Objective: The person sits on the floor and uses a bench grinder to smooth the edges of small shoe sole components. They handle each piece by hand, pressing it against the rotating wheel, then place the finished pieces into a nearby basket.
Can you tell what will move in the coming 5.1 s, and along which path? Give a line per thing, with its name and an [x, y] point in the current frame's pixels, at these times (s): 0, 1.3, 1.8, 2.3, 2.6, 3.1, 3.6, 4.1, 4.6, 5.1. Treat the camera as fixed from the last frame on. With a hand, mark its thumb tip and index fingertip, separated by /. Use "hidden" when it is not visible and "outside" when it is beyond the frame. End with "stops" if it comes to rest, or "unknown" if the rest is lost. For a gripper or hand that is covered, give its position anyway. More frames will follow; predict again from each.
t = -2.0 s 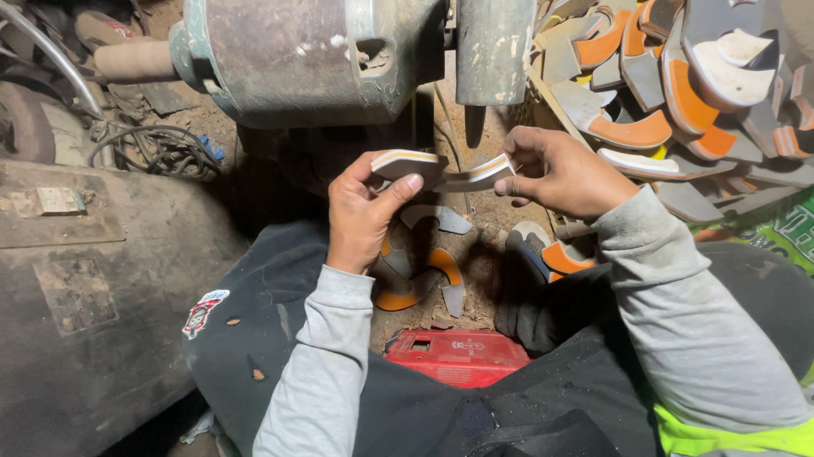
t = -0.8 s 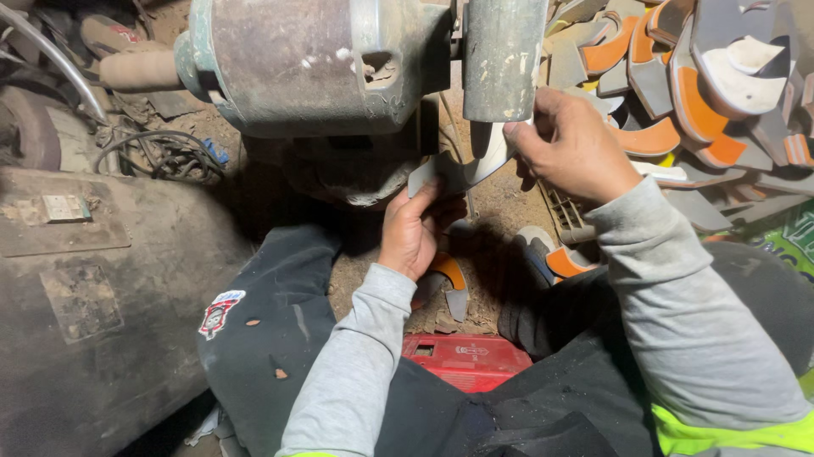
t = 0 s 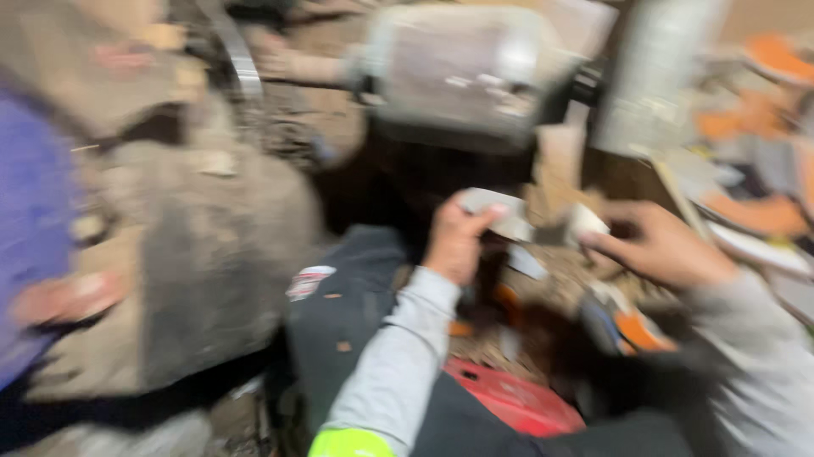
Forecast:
white and grey curved sole piece: [534, 228] [571, 209] [568, 210] [550, 213] [543, 222] [537, 217] [565, 209] [558, 207] [539, 218] [529, 222]
left hand: [499, 211]/[500, 204] [531, 208]/[552, 209] [528, 210]/[553, 215] [514, 210]/[532, 210] [503, 212]/[518, 217] [520, 217]/[523, 204] [538, 214]/[556, 219] [528, 210]/[548, 214] [511, 215]/[524, 222] [510, 216]/[511, 210]
right hand: [581, 241]/[579, 235] [637, 170]/[650, 180] [632, 163]/[648, 173] [610, 178]/[615, 177] [593, 198]/[607, 210] [588, 233]/[590, 224] [636, 169]/[643, 178] [623, 169]/[627, 174] [596, 194]/[610, 204] [574, 242]/[586, 241]

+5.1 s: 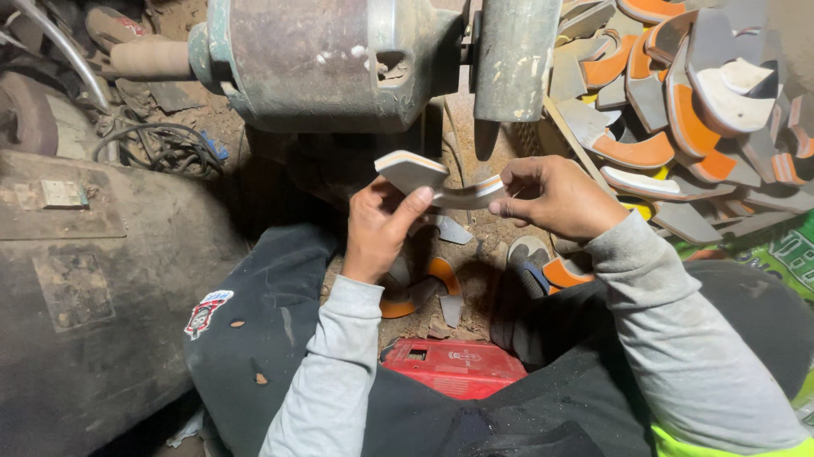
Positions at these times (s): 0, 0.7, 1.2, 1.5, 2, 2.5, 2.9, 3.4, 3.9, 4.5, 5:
white and grey curved sole piece: [445, 196] [476, 175] [468, 172] [457, 183] [449, 196] [454, 184] [457, 184] [443, 201] [458, 187] [456, 182] [427, 213]
left hand: [424, 193]/[425, 186] [451, 182]/[474, 182] [445, 178]/[468, 178] [431, 182]/[445, 182] [421, 187]/[434, 192] [434, 180]/[443, 181] [432, 182]/[446, 183] [423, 191]/[431, 190] [441, 188]/[447, 182] [431, 182]/[442, 187] [415, 194]/[419, 182]
right hand: [491, 207]/[502, 203] [536, 131]/[542, 133] [525, 131]/[532, 133] [507, 154]/[518, 155] [494, 185]/[508, 190] [511, 174]/[520, 174] [506, 161]/[518, 158] [494, 196]/[504, 195] [517, 168]/[521, 161] [507, 155]/[518, 153] [484, 255]/[487, 239]

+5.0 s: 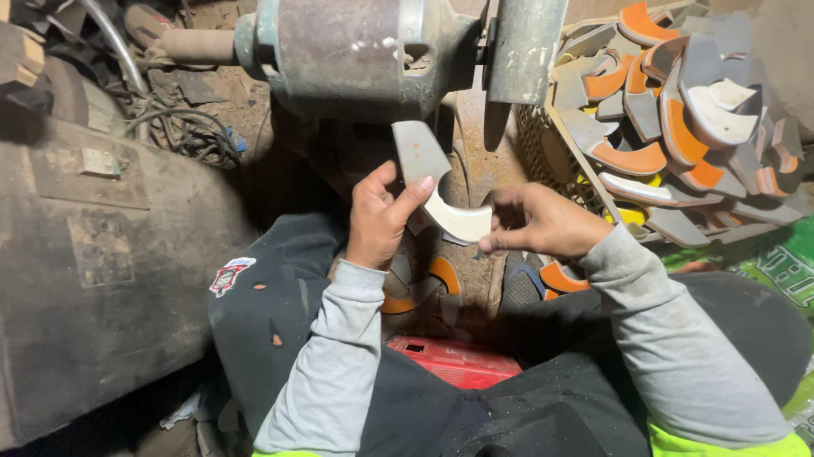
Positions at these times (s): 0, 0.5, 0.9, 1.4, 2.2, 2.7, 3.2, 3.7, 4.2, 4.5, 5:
white and grey curved sole piece: [435, 204] [432, 222] [485, 237] [485, 221] [509, 181] [509, 171] [511, 177] [503, 176] [502, 168] [504, 159] [567, 192]
left hand: [425, 183]/[429, 175] [426, 187]/[437, 185] [469, 212]/[477, 217] [475, 220]/[489, 226] [542, 218]/[545, 207] [549, 221]/[549, 207] [531, 224]/[537, 215] [505, 183]/[514, 204] [499, 167]/[511, 190] [522, 215]/[534, 207] [580, 256]/[567, 238]
right hand: [486, 248]/[489, 234] [497, 278]/[482, 267] [504, 258]/[494, 232] [493, 226]/[508, 213] [511, 188]/[519, 149] [507, 174]/[521, 140] [510, 162]/[523, 143] [507, 134]/[518, 97] [506, 119]/[525, 98] [505, 153]/[524, 129] [579, 174]/[562, 148]

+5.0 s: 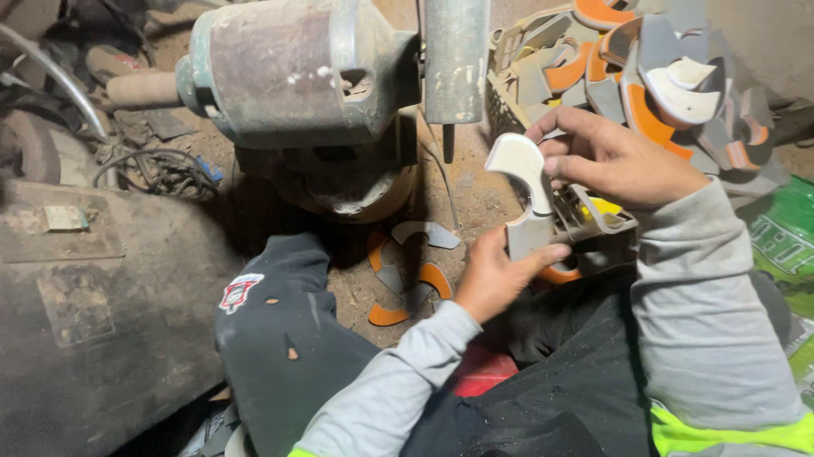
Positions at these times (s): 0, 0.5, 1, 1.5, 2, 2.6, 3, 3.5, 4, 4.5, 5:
white and grey curved sole piece: [537, 190] [567, 171] [666, 83] [613, 98] [621, 97] stops
orange and grey curved sole piece: [438, 281] [438, 281] [438, 281] [438, 281] [465, 264] [519, 222] [554, 236] hidden [532, 153] [501, 134] [483, 126]
left hand: [558, 253]/[544, 235] [500, 264]/[493, 249] [481, 282]/[471, 268] [426, 287]/[417, 280] [442, 281]/[445, 271] [475, 253]/[462, 236] [429, 223]/[458, 237] [442, 216]/[468, 240] [486, 238]/[473, 211] [537, 221]/[532, 207] [540, 208]/[542, 196]
right hand: [544, 173]/[525, 148] [585, 133]/[587, 116] [727, 98]/[725, 92] [701, 89]/[695, 89] [526, 190]/[532, 187] [504, 194]/[510, 179] [496, 203]/[486, 192] [480, 261]/[464, 221] [492, 218]/[504, 179] [498, 203]/[479, 153] [488, 187]/[486, 139]

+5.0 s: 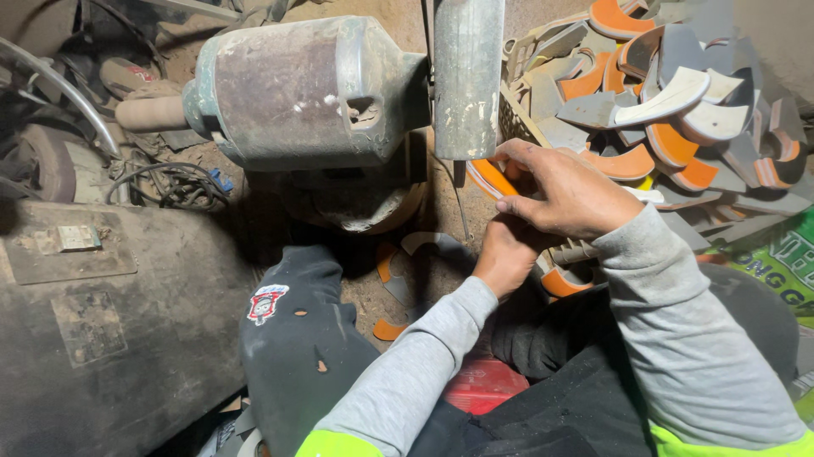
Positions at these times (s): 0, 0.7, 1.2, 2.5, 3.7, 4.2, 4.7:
orange and grey curved sole piece: [496, 184] [488, 188] [483, 188] [507, 210] [492, 193] [482, 187] [501, 204]
left hand: [554, 224]/[556, 210] [498, 215]/[509, 216] [484, 198]/[496, 209] [553, 256]/[533, 238] [516, 230]/[523, 217] [486, 196]/[499, 205] [540, 253]/[536, 240]
right hand: [500, 205]/[498, 155] [487, 172]/[483, 141] [484, 160]/[480, 138] [526, 225]/[499, 184] [488, 178]/[487, 153] [479, 154]/[480, 134] [505, 186]/[506, 168]

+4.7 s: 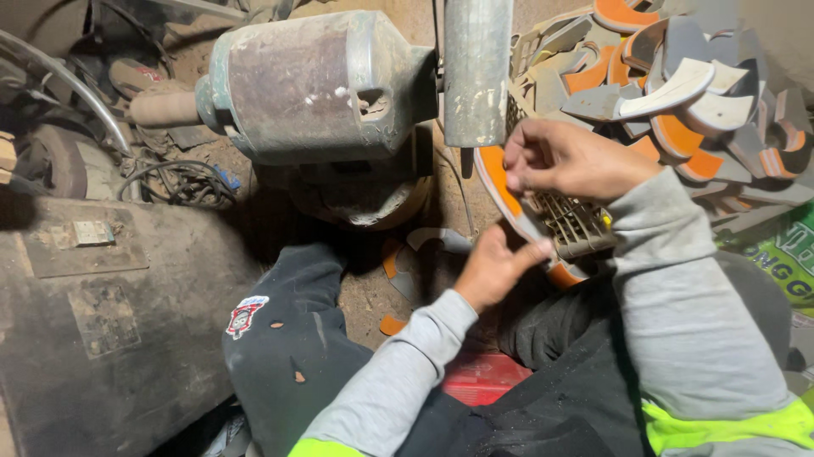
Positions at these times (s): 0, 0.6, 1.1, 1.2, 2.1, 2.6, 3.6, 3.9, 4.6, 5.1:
orange and grey curved sole piece: [506, 198] [507, 173] [495, 167] [495, 167] [487, 174] [484, 167] [505, 190] [503, 188] [495, 167] [492, 163]
left hand: [546, 246]/[542, 234] [567, 238]/[577, 211] [575, 216]/[585, 197] [570, 219]/[579, 196] [502, 202]/[505, 188] [495, 193]/[497, 180] [489, 235]/[482, 215] [542, 236]/[549, 228] [574, 212]/[587, 202] [563, 213]/[573, 195]
right hand: [510, 179]/[511, 162] [513, 184]/[520, 148] [524, 183]/[506, 145] [512, 174]/[502, 139] [487, 128]/[500, 111] [481, 114]/[501, 101] [525, 189]/[530, 181] [508, 182]/[508, 166] [527, 172]/[527, 158] [496, 159]/[515, 145]

